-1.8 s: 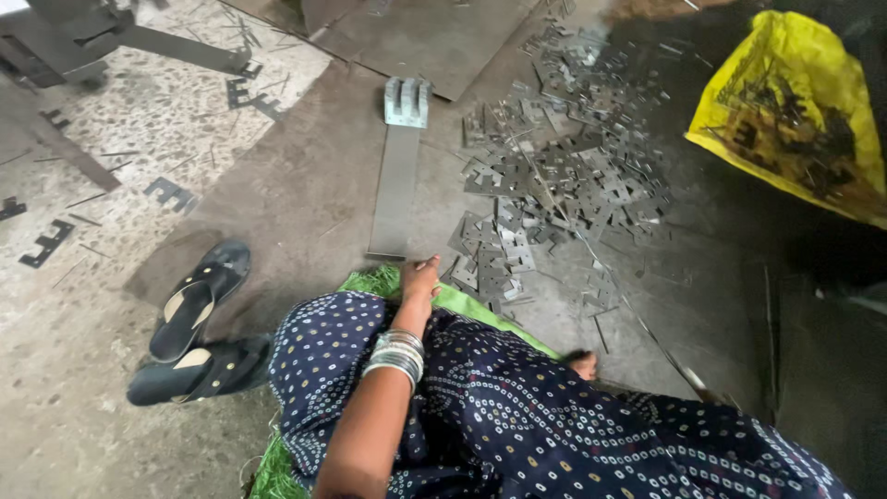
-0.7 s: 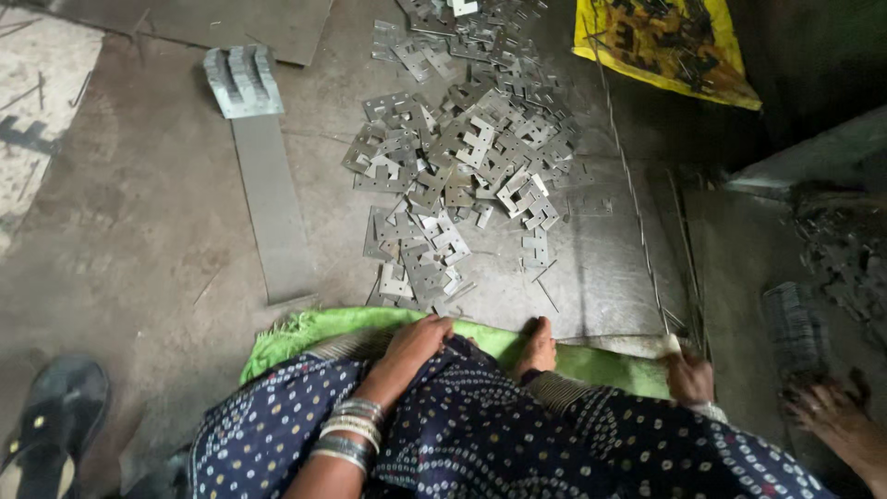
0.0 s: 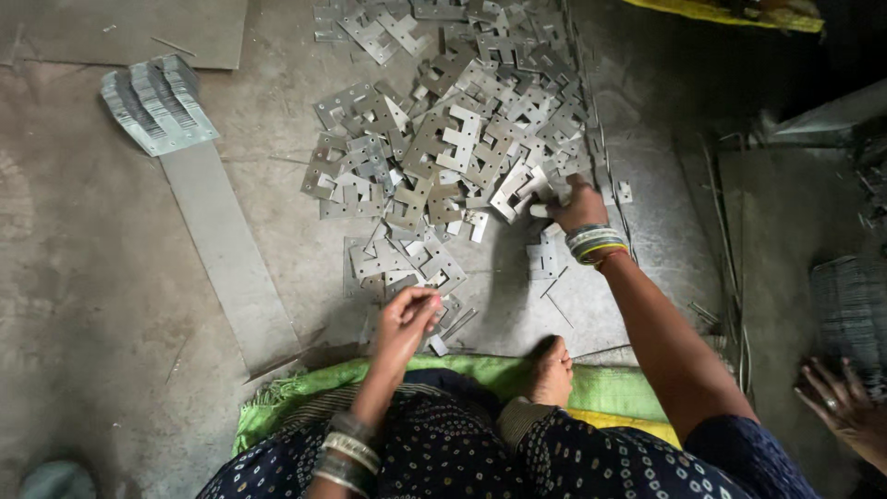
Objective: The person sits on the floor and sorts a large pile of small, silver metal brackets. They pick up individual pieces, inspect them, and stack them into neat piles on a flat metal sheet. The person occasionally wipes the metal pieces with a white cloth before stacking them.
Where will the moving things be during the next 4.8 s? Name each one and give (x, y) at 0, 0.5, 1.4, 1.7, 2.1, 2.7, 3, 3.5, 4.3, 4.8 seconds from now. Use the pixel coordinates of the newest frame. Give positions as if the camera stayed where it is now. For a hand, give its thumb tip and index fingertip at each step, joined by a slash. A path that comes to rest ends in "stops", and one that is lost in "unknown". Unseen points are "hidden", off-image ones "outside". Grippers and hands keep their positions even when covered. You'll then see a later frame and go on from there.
bunch of E-shaped metal plates: hidden (484, 262) (456, 293) (448, 293) (459, 290) (450, 305) (454, 312) (450, 308) (435, 297) (437, 302)
left hand: (436, 302)/(438, 297) (437, 230)/(482, 225) (432, 251)/(459, 251) (451, 266)/(453, 248) (414, 243)/(459, 236) (415, 267)/(458, 263) (413, 271)/(447, 261) (406, 266)/(443, 253) (409, 268)/(419, 249) (417, 275)/(420, 251)
right hand: (549, 209)/(566, 182) (540, 214)/(553, 194) (541, 195)/(517, 184) (542, 187)/(524, 188) (548, 215)/(530, 202) (548, 217)/(535, 202) (540, 228)/(532, 218) (548, 257)/(559, 237) (510, 190)/(495, 177) (508, 222)/(491, 200)

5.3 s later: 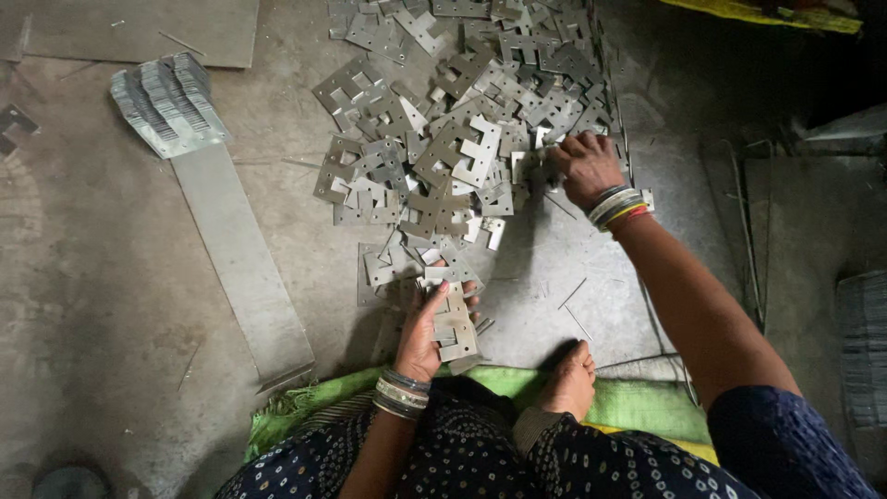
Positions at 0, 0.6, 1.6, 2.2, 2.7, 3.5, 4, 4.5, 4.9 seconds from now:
bunch of E-shaped metal plates: (452, 316) (430, 316) (405, 328) (400, 340) (390, 328) (390, 332) (388, 349) (421, 320) (462, 158)
single E-shaped metal plate: hidden hidden hidden hidden hidden hidden (478, 258) (491, 219) outside
left hand: (444, 286)/(452, 269) (419, 290)/(417, 261) (392, 302)/(394, 273) (385, 306)/(392, 280) (363, 308)/(372, 277) (385, 320)/(373, 276) (389, 342)/(365, 285) (421, 314)/(404, 260) (462, 125)/(463, 96)
right hand: (571, 171)/(552, 156) (480, 171)/(459, 154) (481, 177)/(479, 166) (454, 219)/(423, 208) (467, 225)/(441, 204) (495, 236)/(473, 208) (509, 255)/(503, 241) (544, 223)/(543, 211) (739, 28)/outside

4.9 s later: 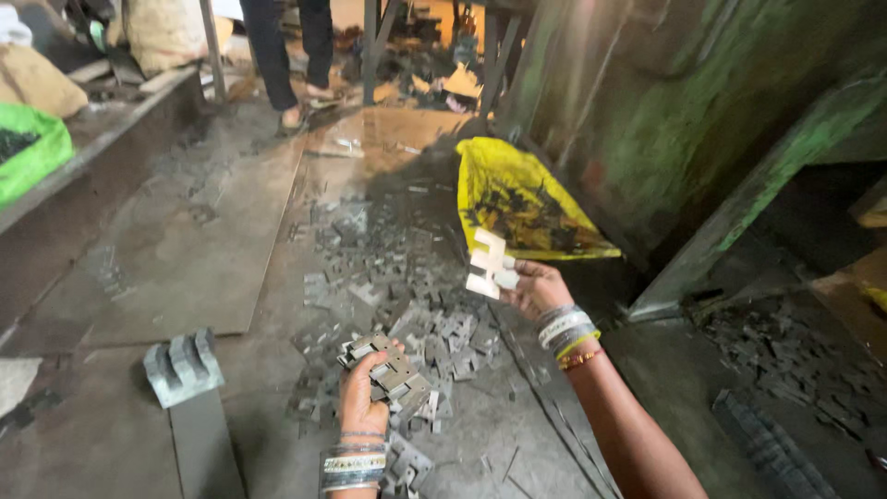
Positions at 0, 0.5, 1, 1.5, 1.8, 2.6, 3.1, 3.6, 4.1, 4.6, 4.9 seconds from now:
bunch of E-shaped metal plates: (388, 374) (398, 418) (397, 448) (426, 466) (414, 482) (404, 488) (400, 494) (358, 497) outside outside outside
single E-shaped metal plate: (486, 263) (457, 312) (439, 372) (428, 399) (405, 435) (392, 468) (391, 476) hidden hidden hidden hidden
left hand: (384, 355)/(383, 340) (390, 415)/(389, 389) (394, 426)/(407, 414) (406, 438)/(408, 428) (397, 444)/(406, 433) (366, 450)/(391, 445) (359, 456)/(395, 446) (325, 473)/(353, 458) outside/(243, 493) outside outside
right hand: (512, 281)/(503, 263) (474, 322)/(469, 310) (458, 381)/(451, 370) (445, 407)/(446, 393) (456, 425)/(435, 409) (433, 460)/(424, 457) (450, 443)/(438, 437) (472, 443)/(459, 432) (496, 467)/(466, 451) outside/(338, 496) outside/(317, 495)

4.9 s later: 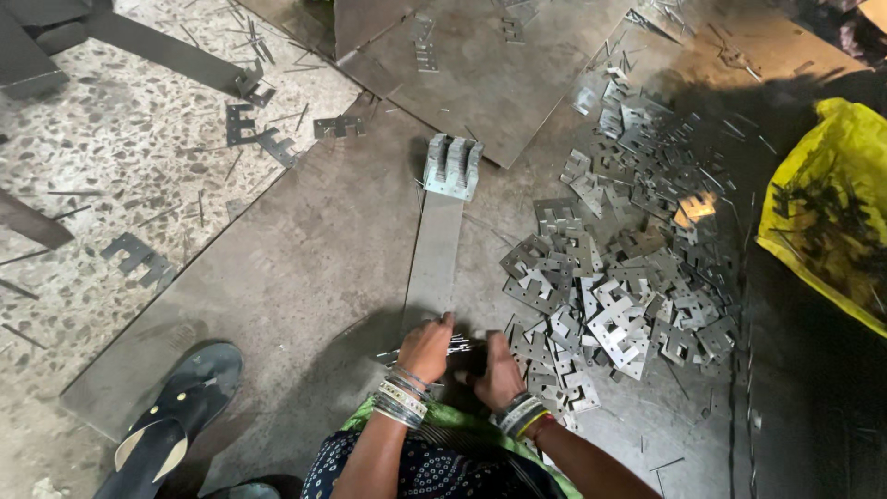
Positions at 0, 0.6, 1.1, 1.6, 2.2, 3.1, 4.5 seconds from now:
bunch of E-shaped metal plates: (443, 352) (434, 334) (426, 331) (433, 336) (435, 328) (456, 166) (456, 166)
left hand: (437, 343)/(447, 324) (435, 339)/(418, 312) (384, 286)/(412, 292) (381, 286)/(409, 279) (395, 279)/(414, 278) (403, 257)/(417, 259) (462, 289)/(454, 287)
right hand: (464, 372)/(484, 336) (456, 353)/(457, 318) (439, 348)/(454, 307) (441, 350)/(468, 301) (441, 347)/(462, 307) (450, 208)/(454, 180) (548, 408)/(542, 394)

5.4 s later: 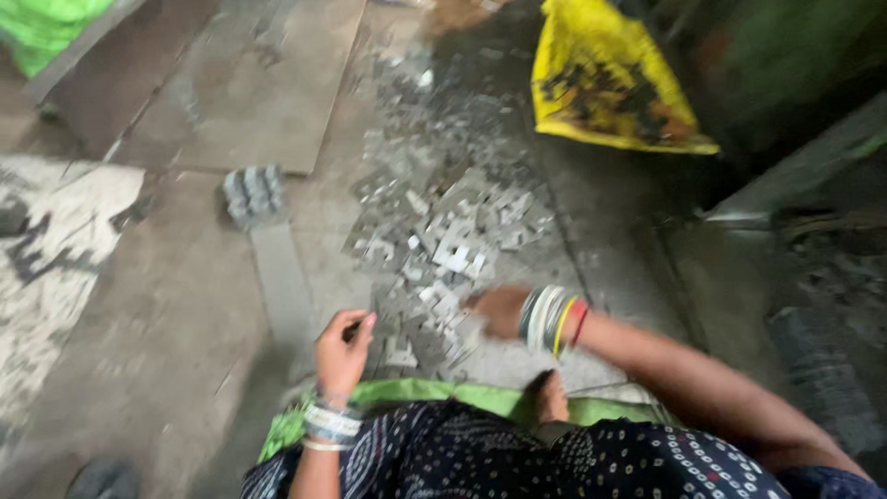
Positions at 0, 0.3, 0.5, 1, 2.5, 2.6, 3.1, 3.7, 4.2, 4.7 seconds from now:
left hand: (370, 323)/(364, 320) (358, 354)/(354, 353) (357, 348)/(356, 347) (390, 347)/(389, 346) (377, 367)/(369, 368) (375, 368)/(370, 366) (390, 362)/(387, 361) (381, 340)/(393, 343) (361, 326)/(389, 321) (367, 329)/(394, 324)
right hand: (497, 331)/(482, 317) (525, 264)/(522, 249) (485, 272)/(482, 258) (463, 274)/(461, 268) (276, 172)/(259, 157) (341, 239)/(323, 227) (481, 245)/(480, 235) (454, 278)/(447, 267) (482, 293)/(489, 272) (475, 280)/(463, 270)

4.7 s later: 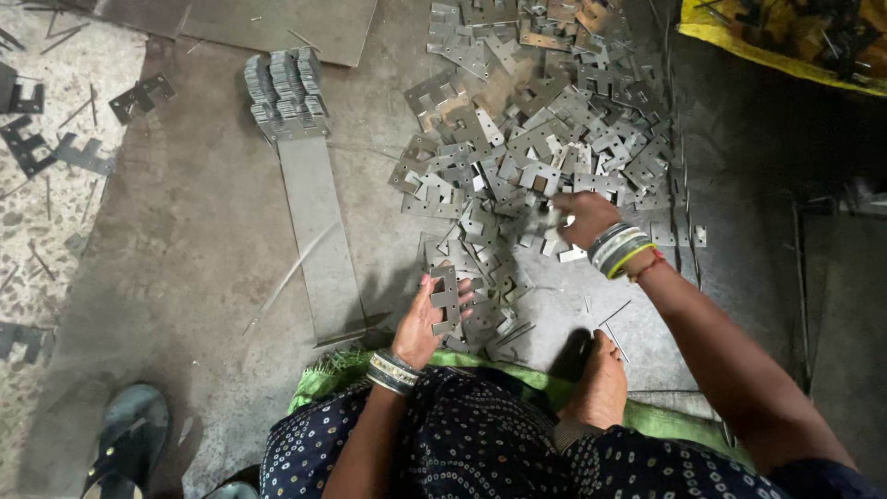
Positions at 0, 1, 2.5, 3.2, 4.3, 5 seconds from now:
small bunch of E-shaped metal plates: (445, 299) (435, 311) (429, 319) (434, 319) (433, 323) (429, 314)
left hand: (422, 277)/(452, 268) (411, 287)/(428, 270) (424, 297)/(434, 295) (427, 299)/(438, 293) (397, 296)/(440, 291) (378, 293)/(433, 286)
right hand: (561, 230)/(548, 211) (501, 257)/(491, 232) (543, 284)/(542, 263) (513, 294)/(518, 270) (511, 271)/(520, 254) (514, 287)/(485, 274)

